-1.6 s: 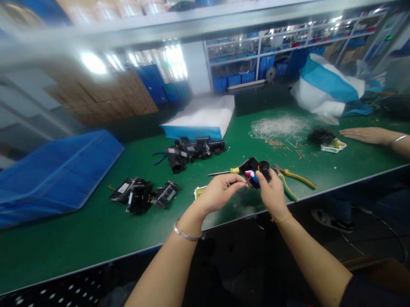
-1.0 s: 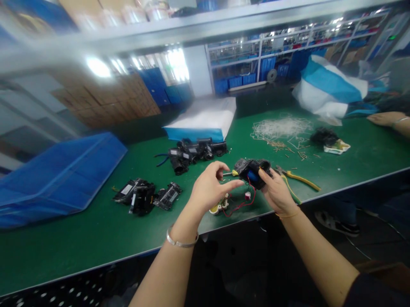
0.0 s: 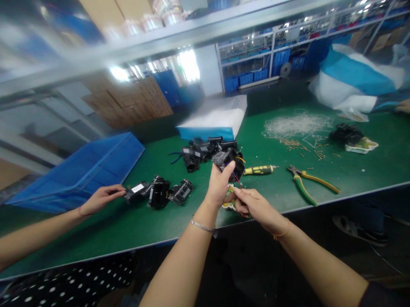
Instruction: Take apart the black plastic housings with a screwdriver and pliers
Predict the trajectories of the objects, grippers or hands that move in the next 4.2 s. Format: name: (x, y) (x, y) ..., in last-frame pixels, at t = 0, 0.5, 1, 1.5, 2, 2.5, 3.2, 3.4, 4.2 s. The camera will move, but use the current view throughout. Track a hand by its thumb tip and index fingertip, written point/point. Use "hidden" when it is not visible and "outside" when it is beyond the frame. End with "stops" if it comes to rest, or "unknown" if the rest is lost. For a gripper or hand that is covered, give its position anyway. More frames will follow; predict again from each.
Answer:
black plastic housing: (229, 161) (229, 168) (231, 166) (230, 165) (225, 173) (225, 188) (221, 186) stops
circuit board in white cover with wires: (230, 199) (248, 218) (242, 218) (245, 214) (279, 185) (287, 185) (284, 189) (289, 189) outside
left hand: (233, 163)/(229, 155) (236, 162)/(230, 160) (234, 156)/(230, 158) (236, 157)/(231, 158) (231, 164)/(223, 168) (231, 174)/(217, 163) (285, 201)/(281, 178) (288, 199)/(282, 175) (265, 180)/(261, 171)
right hand: (235, 189)/(231, 207) (247, 179)/(259, 197) (239, 193)/(250, 212) (254, 179)/(263, 201) (283, 141)/(295, 162) (303, 129)/(320, 152) (345, 106)/(358, 141) (361, 107)/(377, 142) outside

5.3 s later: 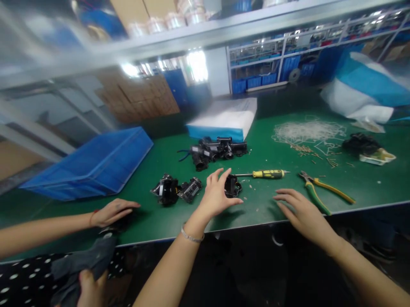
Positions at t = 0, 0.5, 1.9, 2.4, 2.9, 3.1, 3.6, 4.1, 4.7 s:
black plastic housing: (232, 186) (231, 187) (249, 189) (251, 192) (250, 195) stops
yellow and green screwdriver: (258, 174) (258, 174) (289, 216) (298, 229) (289, 231) (289, 231) (291, 230) stops
left hand: (239, 198)/(229, 169) (239, 204)/(231, 173) (260, 177)/(251, 181) (264, 173)/(253, 187) (263, 176)/(252, 187) stops
right hand: (283, 207)/(277, 201) (269, 199)/(265, 193) (305, 226)/(292, 214) (319, 240)/(302, 224) (306, 237)/(291, 225) (306, 237)/(291, 224) (308, 236)/(293, 224) (309, 236)/(294, 225) (306, 232)/(293, 229)

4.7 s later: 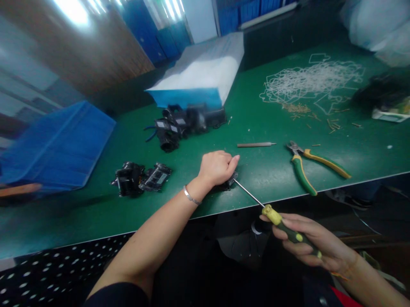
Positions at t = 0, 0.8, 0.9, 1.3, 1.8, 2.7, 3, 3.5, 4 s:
yellow and green screwdriver: (272, 215) (275, 211) (275, 212) (277, 210) (278, 209) (279, 219) (278, 217) (276, 215) (274, 217)
right hand: (283, 222)/(269, 218) (283, 224)/(272, 200) (282, 230)/(271, 203) (292, 230)/(274, 204) (293, 229)/(275, 202) (296, 232)/(275, 215) (295, 225)/(289, 230) (293, 222)/(286, 226) (284, 232)/(271, 208)

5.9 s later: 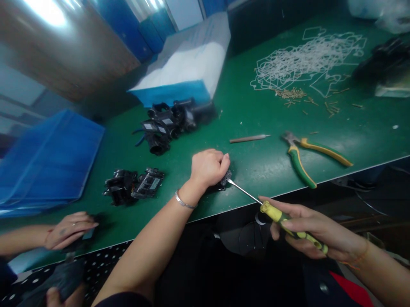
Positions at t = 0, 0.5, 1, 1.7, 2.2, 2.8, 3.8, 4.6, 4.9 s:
black plastic housing: (221, 181) (221, 182) (221, 181) (219, 179) (220, 178) (220, 178) (217, 176) (227, 191) (229, 191)
yellow and green screwdriver: (271, 211) (271, 209) (273, 206) (275, 201) (276, 197) (274, 207) (338, 190) (292, 222) (287, 235)
left hand: (228, 156)/(222, 168) (228, 156)/(221, 169) (227, 155)/(222, 166) (226, 154)/(221, 164) (225, 154)/(220, 163) (225, 154)/(221, 163) (225, 176)/(223, 147) (236, 176)/(235, 179) (236, 177)/(235, 179)
right hand: (284, 222)/(264, 200) (275, 219)/(262, 197) unknown

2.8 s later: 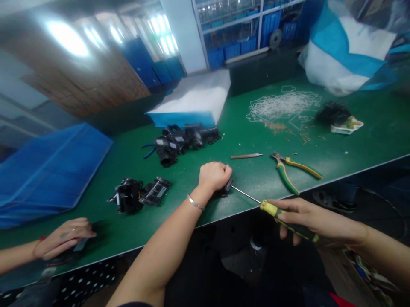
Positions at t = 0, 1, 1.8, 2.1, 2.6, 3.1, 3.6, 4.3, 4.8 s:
black plastic housing: (223, 188) (222, 184) (231, 196) stops
yellow and green screwdriver: (269, 208) (315, 193) (286, 222) (284, 233) (280, 230) (279, 229) (279, 224) (280, 227) (279, 219)
left hand: (228, 166)/(223, 175) (229, 183)/(227, 161) (238, 183)/(236, 187) (238, 184)/(236, 188) (237, 184)/(236, 189) (238, 184)/(236, 190) (237, 184)/(236, 189) (236, 182)/(235, 190) (237, 180)/(234, 189)
right hand: (279, 214)/(263, 201) (320, 206)/(315, 185) (299, 239)/(281, 212) (297, 245)/(277, 224) (293, 240)/(274, 224) (291, 238)/(273, 225) (288, 232)/(269, 222) (285, 242)/(269, 214) (297, 230)/(277, 208)

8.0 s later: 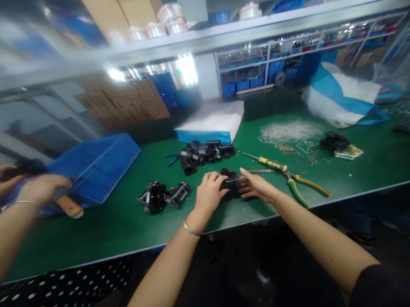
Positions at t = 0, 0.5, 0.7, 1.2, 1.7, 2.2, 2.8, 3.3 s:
black plastic housing: (229, 182) (227, 179) (226, 179) (226, 176) (221, 174) stops
round black cap: hidden hidden hidden (242, 182) (240, 195) (239, 191) (243, 182) (241, 190)
left hand: (227, 190)/(227, 179) (224, 189)/(224, 178) (225, 189)/(224, 178) (226, 185)/(224, 175) (220, 173)/(211, 164) (220, 174)/(212, 167) stops
right hand: (239, 174)/(238, 179) (237, 182)/(239, 172) (239, 175)/(238, 172) (239, 171)/(236, 176) (236, 172)/(229, 185) (231, 181)/(231, 180) (230, 183)/(233, 173) (230, 179)/(228, 179)

